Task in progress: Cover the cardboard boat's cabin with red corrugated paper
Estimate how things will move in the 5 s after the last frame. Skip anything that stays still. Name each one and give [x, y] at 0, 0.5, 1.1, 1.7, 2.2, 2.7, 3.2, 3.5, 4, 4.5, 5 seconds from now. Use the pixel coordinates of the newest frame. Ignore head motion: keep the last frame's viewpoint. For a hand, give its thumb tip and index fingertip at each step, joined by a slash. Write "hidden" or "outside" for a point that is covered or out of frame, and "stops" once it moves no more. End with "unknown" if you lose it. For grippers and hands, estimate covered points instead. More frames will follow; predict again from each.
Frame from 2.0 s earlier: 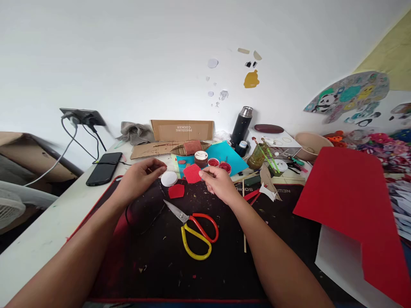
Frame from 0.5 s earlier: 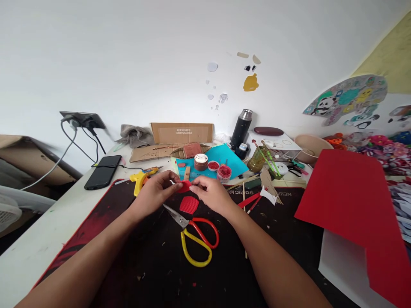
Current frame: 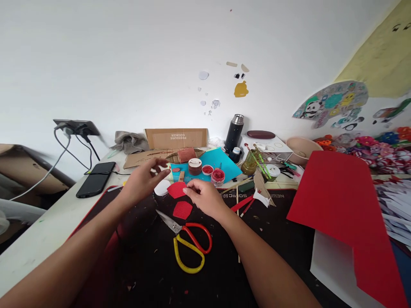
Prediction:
red corrugated paper piece: [177, 190] [176, 189] [178, 195] [182, 208] stops
cardboard boat with reddish cabin: [186, 156] [188, 156] [167, 144] [175, 177] [181, 183] [184, 183] [186, 180] [186, 173] [180, 176] stops
left hand: [172, 169]/[170, 165] [185, 164]/[187, 147] [172, 149]/[166, 138] [171, 185]/[175, 166] [173, 183]/[181, 168] [177, 185]/[186, 175] [171, 174]/[176, 165] [169, 168]/[171, 165] [175, 185]/[176, 164] [175, 182]/[169, 156] [171, 172]/[175, 165]
right hand: [183, 190]/[185, 195] [183, 189]/[182, 192] [185, 192]/[185, 197] [183, 185]/[185, 175] [180, 195]/[185, 184] [181, 193]/[185, 180] [181, 191]/[186, 181] [186, 181]/[190, 170] [189, 177]/[185, 170] stops

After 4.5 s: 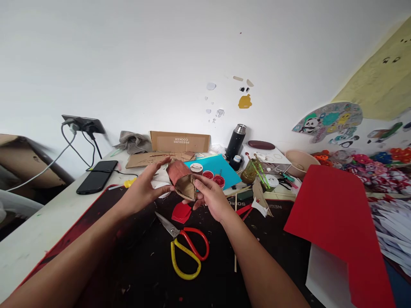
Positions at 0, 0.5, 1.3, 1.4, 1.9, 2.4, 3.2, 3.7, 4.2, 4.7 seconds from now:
cardboard boat with reddish cabin: [182, 180] [182, 177] [176, 179] [177, 181] [176, 183] [156, 166] [67, 160] [41, 156] [101, 174] [152, 181]
yellow hot glue gun: [130, 183] [130, 183] [130, 183] [130, 183] [130, 183] [130, 183] [129, 183] [131, 183] [150, 164] [180, 177]
left hand: [177, 185]/[173, 159] [174, 175]/[177, 168] [166, 168]/[179, 175] [168, 169]/[180, 175] [172, 173]/[180, 175] [151, 157]/[160, 156] [49, 152]/[67, 146] [12, 147]/[41, 145] [80, 163]/[107, 161] [139, 169]/[154, 169]
right hand: [192, 180]/[187, 175] [192, 181]/[187, 176] [183, 186]/[180, 192] [182, 186]/[181, 192] [186, 190]/[186, 187] [186, 188]/[182, 186] [106, 198]/[138, 184] [127, 196]/[131, 187] [142, 173]/[156, 169] [177, 182]/[178, 178]

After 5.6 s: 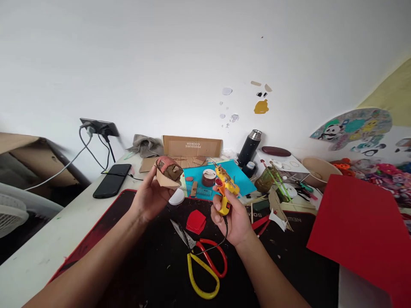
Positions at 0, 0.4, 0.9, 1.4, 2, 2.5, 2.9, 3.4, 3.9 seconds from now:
cardboard boat with reddish cabin: [169, 172] [172, 176] [174, 179] stops
yellow hot glue gun: [225, 186] [223, 193] [216, 198] [211, 201] [208, 203] [207, 205] [207, 205] [208, 205] [210, 204]
left hand: [159, 167]/[170, 164] [163, 171]/[175, 169] [165, 171]/[176, 172] [164, 171]/[176, 170] [165, 171]/[175, 165] [167, 174]/[173, 169] [168, 174]/[176, 170] [166, 173]/[174, 167] [168, 171]/[180, 168]
right hand: [225, 187]/[214, 189] [215, 197]/[206, 197] [215, 201]/[200, 211] [209, 205]/[199, 217] [206, 207]/[202, 222] [203, 210]/[199, 221] [203, 210]/[195, 217] [202, 210]/[200, 222] [204, 210]/[198, 217]

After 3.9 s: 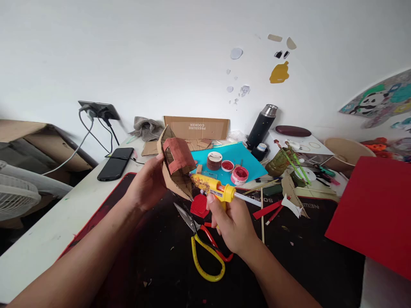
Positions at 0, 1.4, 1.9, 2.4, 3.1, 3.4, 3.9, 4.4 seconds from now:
cardboard boat with reddish cabin: [176, 162] [178, 164] [179, 164] [179, 165] [180, 164] [180, 164] [182, 166] [184, 169]
yellow hot glue gun: [213, 187] hidden hidden [222, 184] [224, 182] stops
left hand: [166, 151]/[180, 149] [168, 152]/[183, 154] [170, 155]/[182, 156] [170, 155]/[182, 157] [171, 156]/[183, 158] [171, 156]/[185, 158] [174, 157]/[185, 160] [174, 159]/[189, 160]

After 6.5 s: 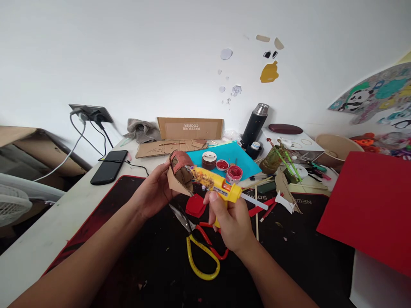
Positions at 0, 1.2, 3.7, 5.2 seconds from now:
yellow hot glue gun: hidden [219, 183] [204, 191] [204, 194]

